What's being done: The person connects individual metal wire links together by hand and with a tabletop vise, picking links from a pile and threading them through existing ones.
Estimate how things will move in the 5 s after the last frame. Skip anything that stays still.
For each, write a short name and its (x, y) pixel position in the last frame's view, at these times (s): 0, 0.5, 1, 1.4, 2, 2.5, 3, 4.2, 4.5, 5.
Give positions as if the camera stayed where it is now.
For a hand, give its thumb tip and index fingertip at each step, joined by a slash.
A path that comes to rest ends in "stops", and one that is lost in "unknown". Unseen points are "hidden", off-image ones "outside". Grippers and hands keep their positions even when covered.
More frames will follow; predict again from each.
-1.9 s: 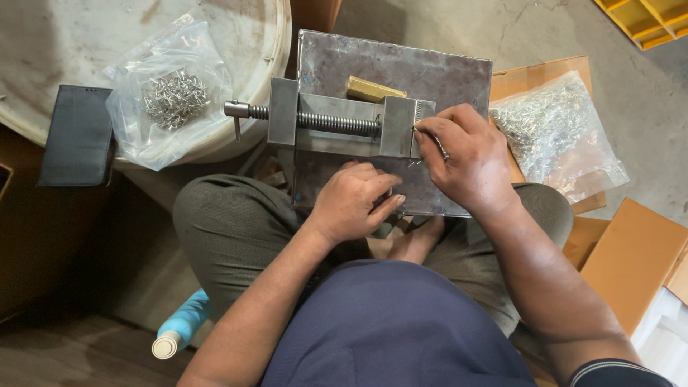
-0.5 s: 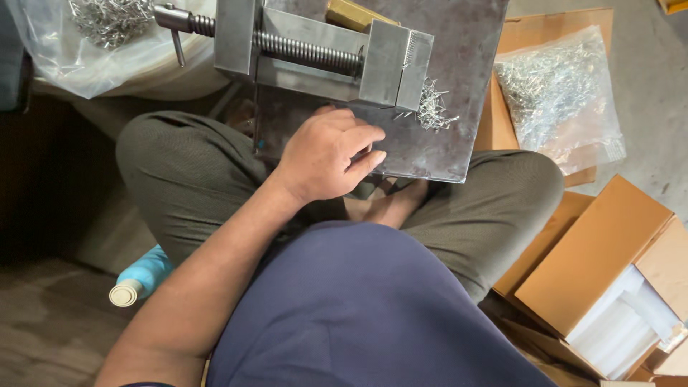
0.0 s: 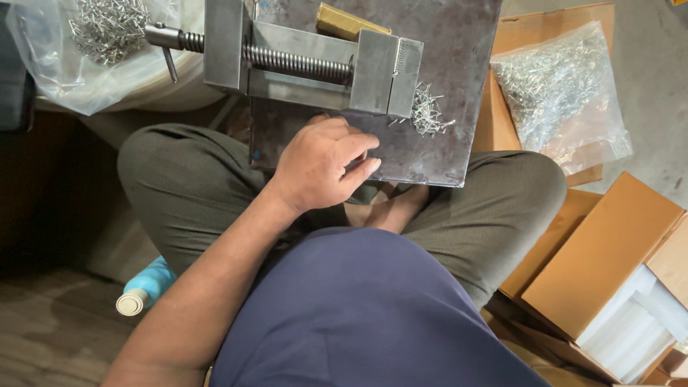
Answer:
small metal wire link: (449, 124) (449, 124) (439, 123) (446, 137) (388, 146) (400, 148) (414, 82) stops
left hand: (375, 164)/(374, 144) (375, 164)/(373, 145) (378, 163)/(375, 144) (382, 166)/(382, 137) (381, 158)/(373, 154) (388, 173)/(380, 158) stops

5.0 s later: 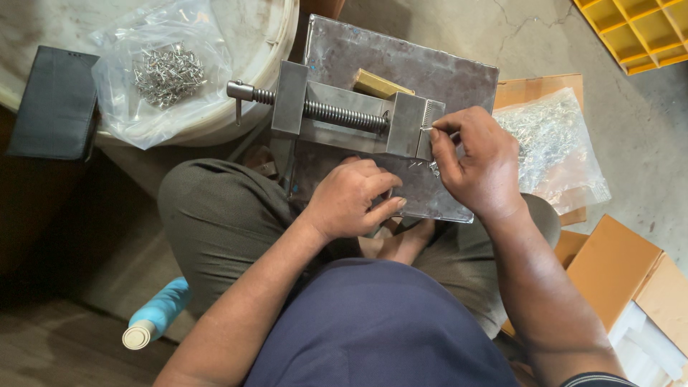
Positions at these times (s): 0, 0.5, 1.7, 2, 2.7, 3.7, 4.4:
small metal wire link: (427, 129) (427, 129) (420, 141) (413, 146) (417, 153) stops
small metal wire link: hidden hidden hidden hidden (449, 174) (434, 179) (426, 189)
left hand: (401, 203)/(396, 189) (402, 204)/(396, 189) (397, 201)/(396, 180) (396, 199)/(403, 167) (395, 204)/(393, 183) (422, 196)/(429, 170) (423, 201)/(424, 187)
right hand: (435, 131)/(440, 128) (435, 131)/(439, 129) (427, 145)/(430, 140) (418, 151)/(420, 143) (451, 180)/(455, 169) (436, 185)/(437, 181) (430, 194)/(434, 189)

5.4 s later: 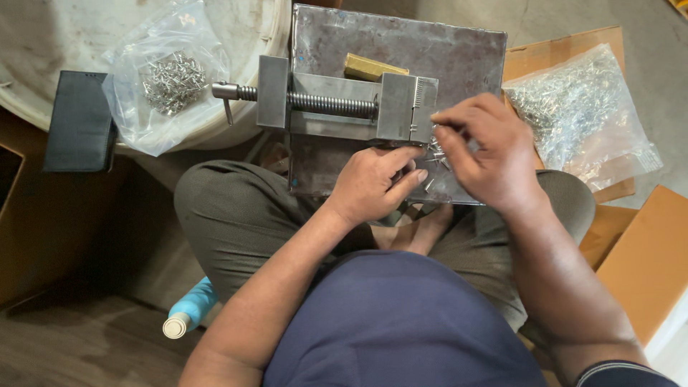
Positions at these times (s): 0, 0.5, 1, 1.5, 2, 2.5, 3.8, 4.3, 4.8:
small metal wire link: (429, 185) (429, 185) (426, 194) (430, 187) (426, 173) (425, 133) hidden hidden hidden
left hand: (425, 175)/(424, 155) (415, 172)/(418, 160) (417, 174)/(420, 160) (421, 180)/(427, 164) (421, 183)/(424, 175) (421, 179)/(422, 160) stops
right hand: (442, 129)/(441, 119) (440, 197)/(443, 187) (423, 208)/(426, 192) (428, 191)/(432, 187) (431, 175)/(434, 169) (438, 135)/(442, 129) (466, 158)/(467, 150) (443, 167)/(448, 164) (456, 164)/(459, 156)

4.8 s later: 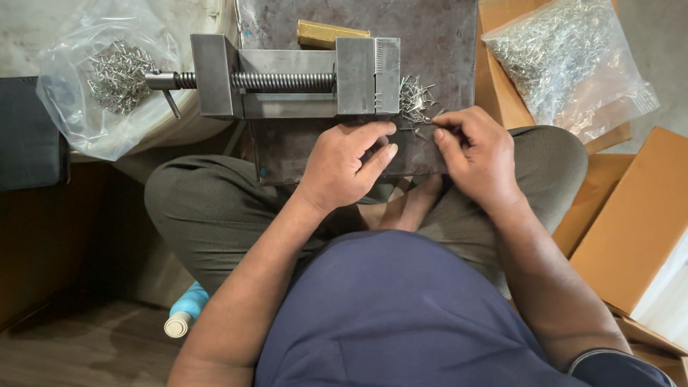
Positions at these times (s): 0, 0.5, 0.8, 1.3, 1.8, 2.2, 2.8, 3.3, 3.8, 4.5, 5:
small metal wire link: hidden hidden (439, 115) (441, 120) (405, 150) (395, 145) (406, 133) (384, 100) (381, 98) hidden hidden
left hand: (394, 150)/(394, 130) (394, 152)/(394, 132) (395, 152)/(395, 132) (399, 154)/(398, 133) (401, 157)/(394, 153) (390, 142)/(384, 152) (387, 141)/(379, 155) (391, 149)/(390, 134) (390, 149)/(391, 134) (389, 150)/(385, 141) (389, 151)/(385, 147)
right hand: (438, 131)/(440, 122) (429, 127)/(428, 115) (465, 108)/(465, 96) (447, 116)/(451, 111) (412, 154)/(411, 153) (403, 155)/(407, 143) (412, 132)/(419, 123) (395, 102)/(395, 93) (404, 107)/(403, 91) (443, 131)/(445, 121) (428, 136)/(429, 125)

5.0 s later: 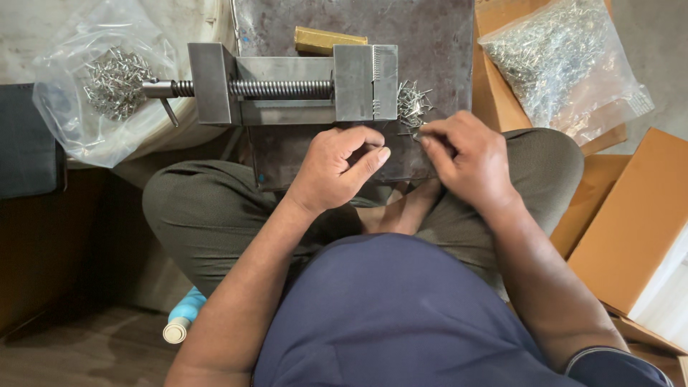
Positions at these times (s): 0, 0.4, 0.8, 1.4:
small metal wire link: hidden (403, 134) (405, 134) (395, 150)
right hand: (424, 138)/(425, 127) (411, 145)/(412, 134) (412, 141)/(413, 134) (407, 154)/(410, 147)

